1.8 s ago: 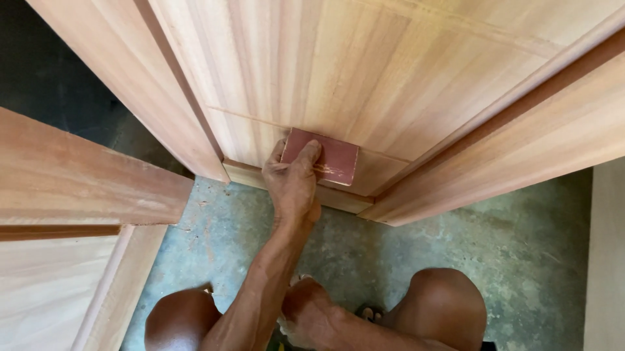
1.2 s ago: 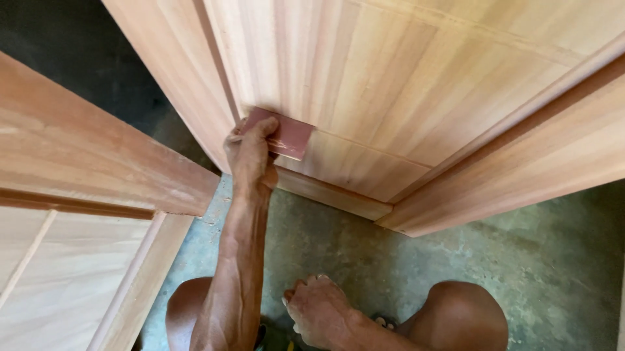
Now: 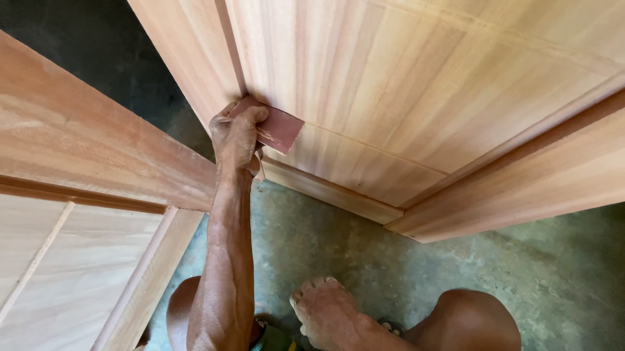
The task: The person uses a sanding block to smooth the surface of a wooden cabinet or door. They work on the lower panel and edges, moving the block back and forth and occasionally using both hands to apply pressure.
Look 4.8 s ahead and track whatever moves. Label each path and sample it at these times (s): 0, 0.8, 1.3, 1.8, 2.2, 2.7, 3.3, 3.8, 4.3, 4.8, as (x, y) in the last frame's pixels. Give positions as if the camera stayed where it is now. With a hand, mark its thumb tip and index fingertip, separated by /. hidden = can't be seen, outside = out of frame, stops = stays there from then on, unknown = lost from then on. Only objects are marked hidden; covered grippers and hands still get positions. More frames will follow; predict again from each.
reddish-brown sanding block: (269, 125) (270, 128) (276, 125) (280, 131) (283, 140) (273, 137) (278, 135) (297, 142) (354, 161) (417, 179)
left hand: (258, 111)/(258, 112) (245, 103)/(253, 111) (256, 108)/(263, 114) (257, 112)/(263, 117) (266, 122)/(270, 116) (252, 112)/(248, 116) (257, 114)/(261, 115) (271, 120)/(270, 120) (338, 144)/(342, 146) (407, 156)/(414, 170)
right hand: (306, 325)/(303, 305) (274, 222)/(284, 190) (306, 122)/(293, 135) (295, 133)/(292, 141) (297, 142)/(297, 153) (287, 137)/(288, 150) (293, 135)/(293, 147) (313, 140)/(312, 153) (375, 161)/(370, 171) (439, 180)/(433, 188)

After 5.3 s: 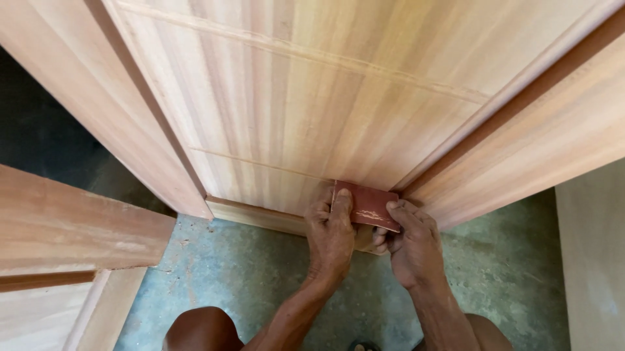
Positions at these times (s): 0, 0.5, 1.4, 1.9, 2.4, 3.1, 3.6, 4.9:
reddish-brown sanding block: (366, 206) (344, 203) (272, 184) (222, 177) (205, 178) (222, 184) (212, 179) (215, 168)
left hand: (345, 182)/(344, 218) (320, 188)/(330, 203) (251, 166)/(260, 166) (196, 160)/(206, 155) (178, 160)/(187, 153) (195, 169)/(205, 162) (182, 166)/(195, 161) (185, 153)/(199, 153)
right hand: (391, 203)/(387, 210) (370, 202)/(364, 205) (292, 183)/(290, 190) (241, 176)/(238, 185) (222, 176)/(219, 187) (241, 181)/(240, 189) (231, 175)/(231, 185) (236, 168)/(235, 176)

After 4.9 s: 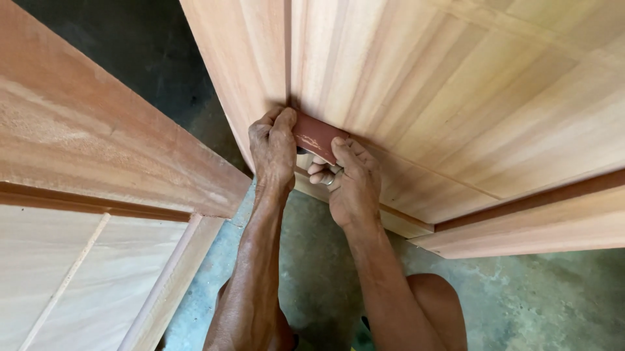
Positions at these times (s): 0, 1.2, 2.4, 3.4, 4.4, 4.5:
reddish-brown sanding block: (317, 136) (350, 160) (368, 162) (467, 183) (517, 174) (494, 169)
left hand: (293, 117)/(303, 119) (337, 143)/(345, 147) (354, 149)/(346, 137) (448, 173)/(447, 181) (486, 168)/(495, 157) (464, 162)/(474, 152)
right hand: (338, 138)/(335, 147) (375, 159)/(373, 168) (394, 159)/(393, 169) (491, 186)/(488, 191) (544, 181)/(539, 157) (520, 177)/(505, 154)

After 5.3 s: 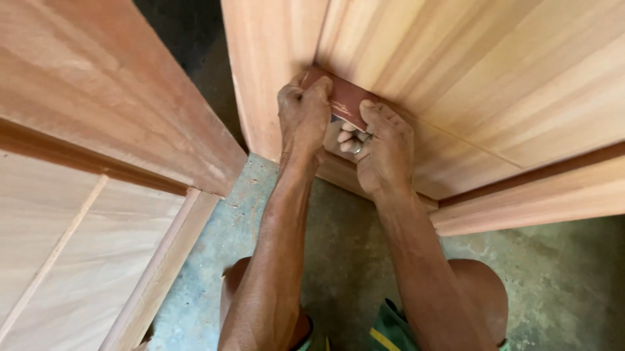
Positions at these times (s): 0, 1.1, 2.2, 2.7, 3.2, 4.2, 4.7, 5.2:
reddish-brown sanding block: (339, 98) (492, 173) (350, 104) (444, 143) (474, 167) (387, 128) (346, 110) (386, 132)
left hand: (330, 87)/(331, 80) (485, 159)/(485, 159) (346, 89)/(326, 78) (429, 128)/(422, 115) (471, 153)/(469, 152) (373, 106)/(373, 118) (332, 86)/(321, 92) (381, 119)/(364, 104)
right hand: (367, 101)/(364, 110) (520, 176)/(511, 179) (374, 105)/(372, 113) (465, 145)/(459, 153) (497, 169)/(494, 177) (404, 129)/(406, 138) (367, 112)/(366, 119) (406, 135)/(403, 141)

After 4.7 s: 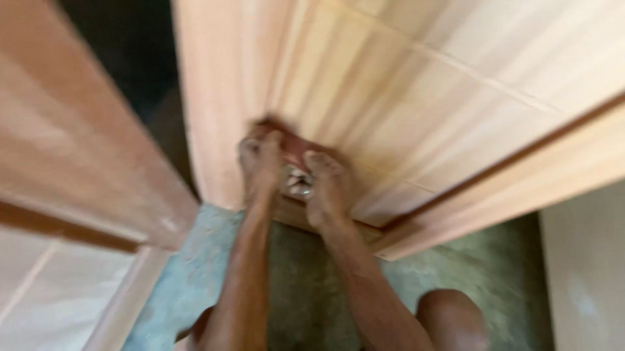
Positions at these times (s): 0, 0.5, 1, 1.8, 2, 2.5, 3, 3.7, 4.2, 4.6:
reddish-brown sanding block: (292, 149) (330, 167) (269, 147) (288, 158) (268, 148) (289, 159) (312, 163) (299, 156) (375, 182) (335, 172)
left hand: (278, 129)/(268, 133) (324, 157)/(308, 143) (262, 137)/(259, 127) (271, 148)/(281, 143) (255, 139)/(247, 126) (266, 148)/(259, 135) (291, 152)/(297, 153) (285, 143)/(290, 135) (359, 174)/(361, 183) (329, 172)/(336, 180)
right hand: (311, 150)/(311, 156) (347, 169)/(345, 174) (291, 150)/(289, 156) (307, 160)/(306, 166) (288, 149)/(288, 157) (306, 157)/(309, 168) (331, 162)/(332, 174) (319, 156)/(320, 162) (398, 190)/(395, 189) (346, 180)/(341, 180)

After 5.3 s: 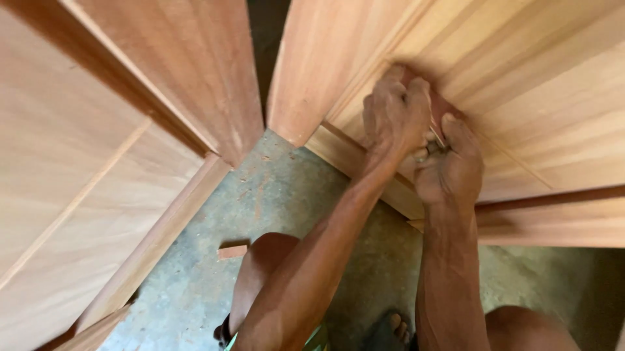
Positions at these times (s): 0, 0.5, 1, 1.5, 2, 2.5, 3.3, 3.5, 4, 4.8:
reddish-brown sanding block: (432, 103) (409, 83) (430, 99) (473, 117) (456, 111) (449, 105) (522, 246) (542, 283) (572, 341) (568, 301)
left hand: (416, 85)/(402, 76) (396, 60)/(388, 57) (421, 82)/(420, 73) (460, 90)/(442, 75) (451, 92)/(423, 75) (438, 79)/(435, 77) (456, 82)/(410, 34) (449, 74)/(404, 32) (516, 211)/(572, 178) outside
right hand: (452, 118)/(448, 123) (431, 97)/(424, 99) (451, 116)/(445, 117) (490, 127)/(484, 128) (482, 126)/(474, 124) (472, 118)/(463, 118) unknown

